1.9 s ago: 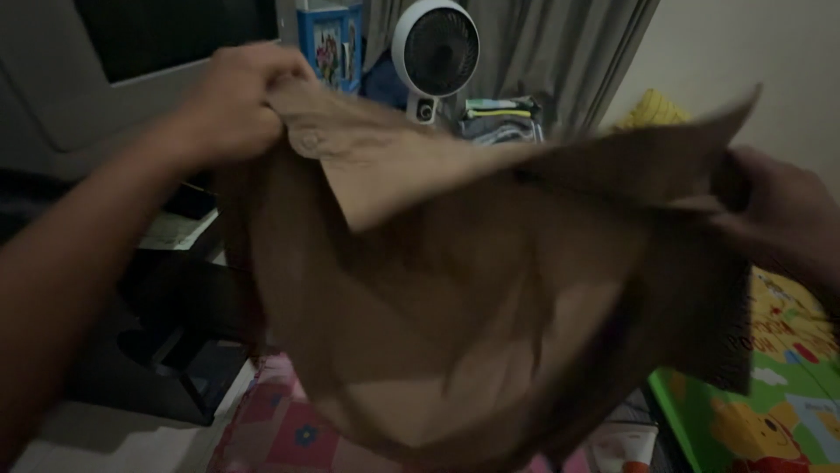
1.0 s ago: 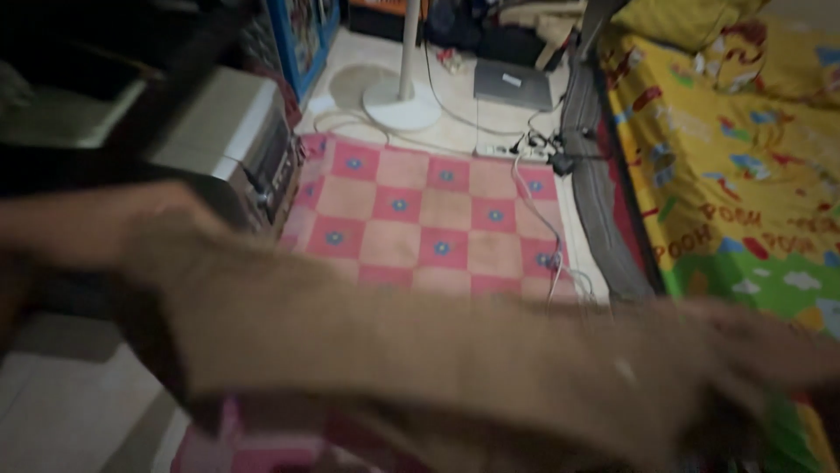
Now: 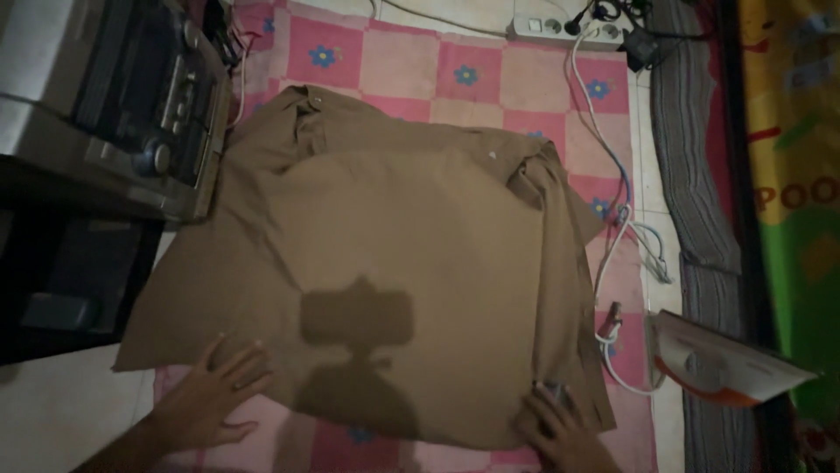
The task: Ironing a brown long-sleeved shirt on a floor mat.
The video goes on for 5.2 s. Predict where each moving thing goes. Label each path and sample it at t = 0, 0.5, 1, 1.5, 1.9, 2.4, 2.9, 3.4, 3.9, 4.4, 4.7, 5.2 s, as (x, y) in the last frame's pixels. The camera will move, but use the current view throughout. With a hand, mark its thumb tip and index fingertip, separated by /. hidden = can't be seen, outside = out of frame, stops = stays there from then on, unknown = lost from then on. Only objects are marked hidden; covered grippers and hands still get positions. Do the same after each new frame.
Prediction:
brown long-sleeved shirt: (387, 269) (378, 319) (365, 401) (366, 375) (366, 368) (352, 382) (355, 389) (361, 366) (360, 351) (351, 358) (357, 357) (377, 406)
left hand: (257, 422)/(273, 372) (238, 449)/(251, 437) outside (361, 278)/(358, 236) (340, 262)/(336, 218) (397, 303)/(415, 292) (401, 294)/(409, 288) (453, 247)/(462, 217) (466, 216)/(472, 170) (451, 307)/(468, 268) (401, 454)/(426, 427) outside
right hand: (530, 456)/(518, 416) outside outside (471, 287)/(482, 257) (467, 290)/(484, 266) (394, 360)/(412, 334) (449, 350)/(450, 342) (493, 312)/(496, 288) (489, 280)/(497, 242) (492, 402)/(506, 362) outside outside

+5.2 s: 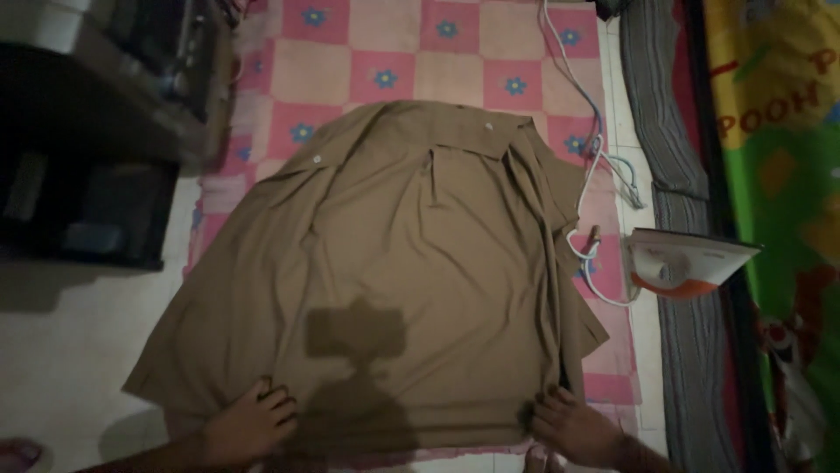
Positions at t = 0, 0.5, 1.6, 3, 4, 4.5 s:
brown long-sleeved shirt: (387, 289) (393, 295) (392, 279) (385, 300) (368, 296) (368, 296)
white and orange iron: (685, 263) (685, 263) (685, 263) (575, 173) (406, 210) (378, 224)
left hand: (273, 448)/(289, 425) (300, 426)/(311, 407) (357, 187)/(354, 162) (295, 263)/(306, 250) (316, 189)/(316, 171) (307, 181)/(310, 174)
right hand: (550, 446)/(537, 425) (541, 429)/(532, 419) (391, 227)/(400, 183) (570, 160)/(606, 148) (389, 190)/(402, 166) (365, 206)/(374, 175)

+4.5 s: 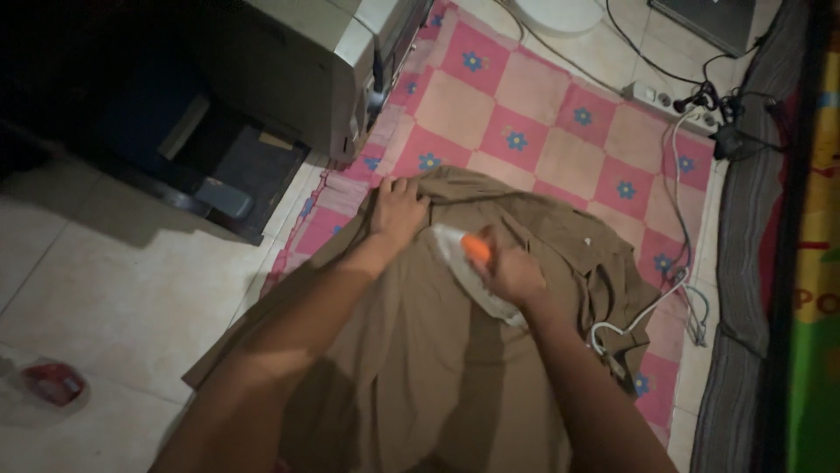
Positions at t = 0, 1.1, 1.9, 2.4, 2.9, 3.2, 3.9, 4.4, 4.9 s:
white and orange iron: (475, 272) (475, 302) (512, 263) (497, 250) (498, 240) (488, 263) (483, 287) (502, 244) (498, 252)
left hand: (418, 204)/(420, 198) (415, 205)/(412, 201) (428, 202)/(427, 197) (429, 201)/(432, 190) (430, 205)/(435, 186) (428, 207)/(431, 188) (425, 199)/(418, 187) (425, 203)/(415, 190) (430, 208)/(421, 196)
right hand: (472, 252)/(488, 226) (465, 299)/(478, 276) (506, 241)/(528, 247) (491, 229)/(512, 220) (487, 217)/(507, 212) (480, 247)/(499, 235) (475, 275)/(498, 264) (495, 222)/(515, 214) (489, 235)/(509, 224)

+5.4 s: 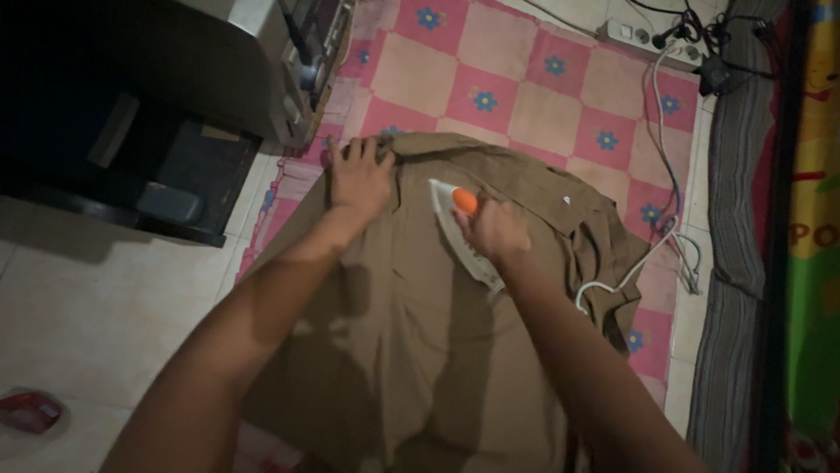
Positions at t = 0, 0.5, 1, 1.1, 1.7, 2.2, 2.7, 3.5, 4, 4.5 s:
white and orange iron: (466, 234) (455, 211) (448, 223) (448, 233) (436, 285) (465, 211) (451, 235) (453, 288) (628, 245) (727, 352)
left hand: (383, 175)/(387, 156) (387, 177)/(391, 159) (387, 181)/(390, 157) (388, 184)/(391, 158) (388, 187)/(394, 159) (394, 181)/(395, 162) (394, 180)/(396, 158) (380, 210)/(389, 168) (379, 207)/(391, 168) (407, 287)/(435, 263)
right hand: (453, 217)/(474, 206) (441, 193)/(463, 182) (437, 205)/(457, 195) (437, 216)/(457, 204) (417, 275)/(440, 256) (452, 192)/(476, 183) (441, 225)/(460, 209) (439, 276)/(458, 258) (654, 265)/(657, 254) (736, 370)/(737, 377)

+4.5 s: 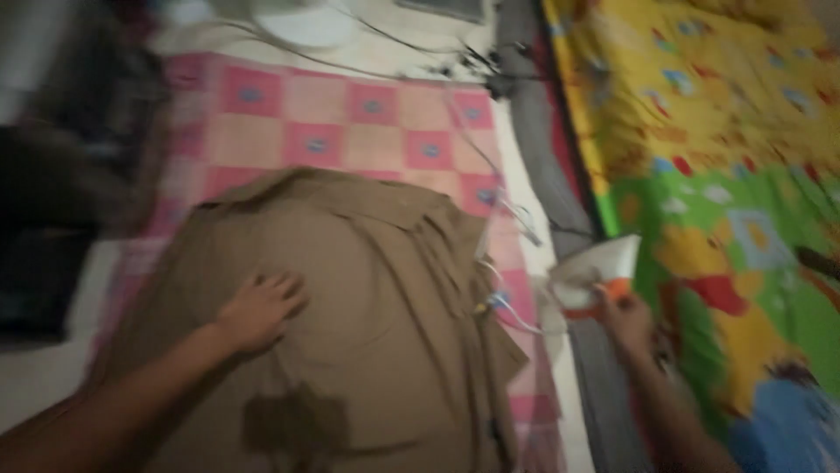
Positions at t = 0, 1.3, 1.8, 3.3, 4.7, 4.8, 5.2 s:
brown long-sleeved shirt: (308, 331) (322, 321) (333, 327) (346, 341) (326, 305) stops
white and orange iron: (595, 277) (584, 259) stops
left hand: (285, 324)/(309, 292) (392, 387)/(408, 368) (340, 317)/(353, 298) (263, 323)/(235, 321) (413, 251)/(418, 209) (411, 243)/(410, 211) (403, 222)/(408, 196)
right hand: (601, 289)/(608, 295) (500, 384)/(519, 372) (533, 392)/(546, 381) (509, 438)/(527, 418) (453, 243)/(462, 223) (459, 233)/(467, 213) (425, 296)/(422, 266)

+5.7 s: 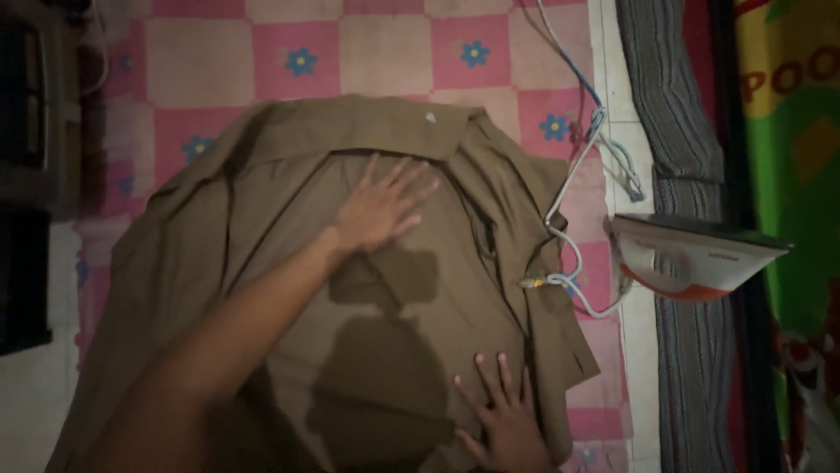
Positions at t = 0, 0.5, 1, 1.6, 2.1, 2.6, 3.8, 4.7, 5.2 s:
brown long-sleeved shirt: (339, 282) (341, 294) (344, 310) (335, 297) (343, 285) (340, 299) (336, 294) (332, 301) (345, 312)
left hand: (416, 212)/(429, 174) (348, 379)/(371, 354) (331, 395)/(339, 386) (407, 208)/(405, 164) (399, 179)/(401, 147) (351, 253)/(349, 211) (418, 166)/(423, 129) (432, 175)/(434, 147) (407, 339)/(423, 294)
right hand: (458, 429)/(459, 375) (465, 440)/(456, 402) (473, 433)/(459, 406) (462, 219)/(475, 179) (454, 229)/(469, 183) (442, 282)/(453, 234) (445, 228)/(456, 185) (432, 359)/(430, 313) (444, 372)/(439, 329)

